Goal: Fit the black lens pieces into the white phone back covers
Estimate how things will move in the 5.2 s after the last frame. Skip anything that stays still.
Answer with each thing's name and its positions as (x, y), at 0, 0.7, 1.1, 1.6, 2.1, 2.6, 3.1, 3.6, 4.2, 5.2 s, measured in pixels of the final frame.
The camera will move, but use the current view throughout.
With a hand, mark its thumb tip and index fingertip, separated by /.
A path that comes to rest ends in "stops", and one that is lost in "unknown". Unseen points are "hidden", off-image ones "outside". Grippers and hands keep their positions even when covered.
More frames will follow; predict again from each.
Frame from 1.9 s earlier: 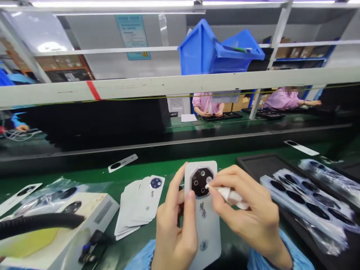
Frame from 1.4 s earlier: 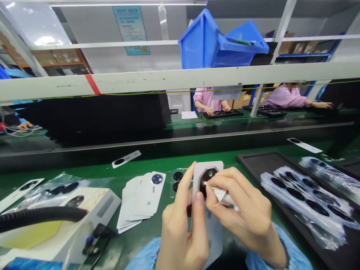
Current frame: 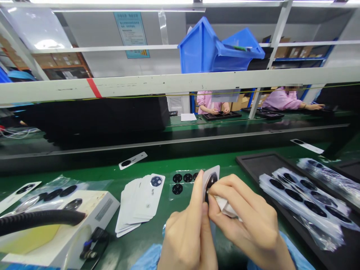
white phone back cover: (211, 210) hidden hidden (207, 229) (205, 228) (205, 220) (208, 228) (208, 230) (208, 232) (211, 228)
crumpled white wiping cloth: (225, 205) (223, 202) (222, 201) (237, 207) (218, 206) (219, 206) (251, 205) (253, 206) (255, 208) (219, 213)

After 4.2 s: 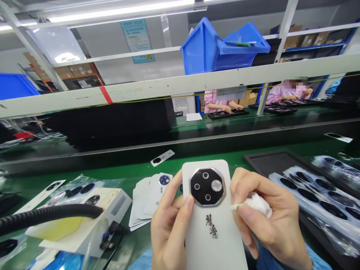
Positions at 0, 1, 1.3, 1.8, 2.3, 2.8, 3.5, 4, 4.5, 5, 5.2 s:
white phone back cover: (211, 227) (215, 224) (212, 203) (223, 239) stops
black octagonal lens piece: hidden hidden hidden (187, 187) (184, 186) (188, 185) (195, 193) (196, 209) (193, 207) stops
crumpled white wiping cloth: (256, 205) (223, 210) (269, 179) (225, 182) (219, 185) (219, 186) (228, 196) (228, 200) (228, 200) (225, 194) (226, 192)
left hand: (194, 191)/(184, 173) (203, 203)/(189, 181) (204, 183)/(192, 167) (205, 212)/(201, 196) (185, 185)/(181, 183) (190, 185)/(186, 180) (191, 192)/(193, 183) (186, 211)/(200, 196) (183, 208)/(200, 201) stops
right hand: (233, 201)/(237, 209) (213, 202)/(206, 202) (250, 171)/(252, 173) (220, 183)/(219, 177) (215, 188)/(213, 181) (215, 188)/(212, 183) (223, 197)/(220, 192) (221, 202)/(219, 195) (221, 201)/(219, 195) (225, 195)/(217, 188) (225, 193)/(220, 184)

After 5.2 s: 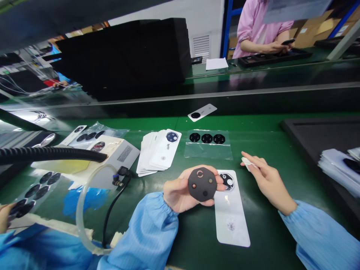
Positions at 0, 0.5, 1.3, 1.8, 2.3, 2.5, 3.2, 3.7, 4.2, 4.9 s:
black octagonal lens piece: (202, 184) (221, 189) (229, 212) (230, 207) (233, 212) (228, 205) (227, 180) stops
crumpled white wiping cloth: (248, 164) (246, 203) (233, 219) (265, 201) (285, 178) (263, 171) (243, 189) stops
left hand: (188, 180)/(216, 172) (212, 191)/(229, 174) (218, 211)/(237, 191) (218, 202)/(236, 187) (216, 207)/(240, 195) (214, 204)/(238, 191) (228, 192)/(230, 171) (228, 191)/(231, 172) stops
right hand: (247, 164)/(241, 153) (244, 199)/(243, 201) (233, 212)/(230, 223) (253, 200)/(257, 206) (275, 178)/(280, 181) (259, 172)/(257, 172) (233, 204)/(230, 172) (233, 205)/(231, 170) stops

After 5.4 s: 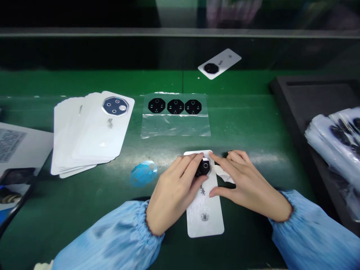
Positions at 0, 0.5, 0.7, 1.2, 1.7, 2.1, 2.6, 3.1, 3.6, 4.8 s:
white phone back cover: (204, 194) (204, 194) (204, 194) (204, 194) (204, 194) (204, 194) (203, 210) (194, 204) (197, 225) (247, 118)
black octagonal lens piece: (202, 167) (208, 158) (207, 157) (209, 156) (204, 161) (196, 167) hidden hidden hidden hidden
crumpled white wiping cloth: (223, 174) (223, 174) (222, 174) (222, 174) (219, 177) (227, 174) (238, 169) (236, 172) (235, 174) (254, 148)
left hand: (204, 176)/(206, 155) (201, 174)/(208, 152) (201, 173)/(209, 152) (201, 172)/(209, 145) (201, 177)/(205, 145) (200, 183)/(196, 145) (200, 184)/(192, 149) (197, 178)/(201, 171) (198, 183)/(199, 172) (197, 113)/(190, 106)
right hand: (209, 191)/(210, 152) (208, 192)/(210, 153) (208, 190)/(210, 153) (208, 190)/(210, 152) (209, 192)/(202, 162) (209, 190)/(194, 173) (217, 171)/(216, 160) (214, 174)/(226, 183) (214, 175)/(223, 182) (241, 144)/(233, 138)

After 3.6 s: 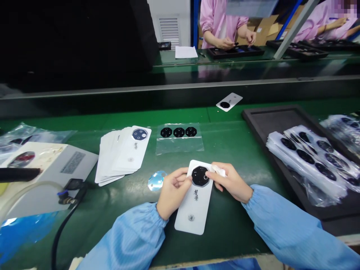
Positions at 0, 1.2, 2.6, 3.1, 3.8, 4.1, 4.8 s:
white phone back cover: (195, 197) (194, 136) (203, 110) stops
white phone back cover: (135, 147) (135, 147) (124, 136) (202, 189) stops
black octagonal lens piece: (200, 176) (208, 119) (214, 98) stops
crumpled white wiping cloth: (219, 171) (230, 155) (224, 157) (209, 170) stops
blue protective film: (139, 134) (139, 134) (130, 121) (198, 171) stops
left hand: (195, 178)/(196, 173) (192, 135)/(188, 131) (119, 135)/(115, 130) (195, 193)/(190, 168) (200, 161)/(197, 160) (200, 162)/(198, 157) (196, 172)/(198, 175)
right hand: (205, 172)/(213, 179) (220, 152)/(217, 150) (214, 158)/(213, 158) (202, 186)/(201, 162) stops

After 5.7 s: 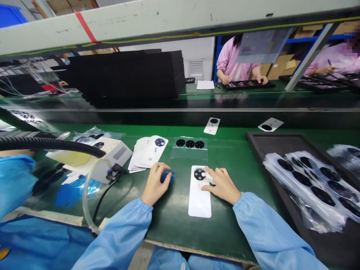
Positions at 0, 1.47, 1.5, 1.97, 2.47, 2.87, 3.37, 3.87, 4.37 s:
white phone back cover: (200, 191) outside outside outside (107, 260) (205, 182) (207, 191) (207, 194) (207, 194)
crumpled white wiping cloth: (209, 178) hidden hidden hidden (221, 165) (230, 167) (215, 176) stops
left hand: (170, 173)/(171, 170) outside outside outside (87, 249)/(83, 235) (205, 170)/(200, 160) (205, 177)/(204, 166) stops

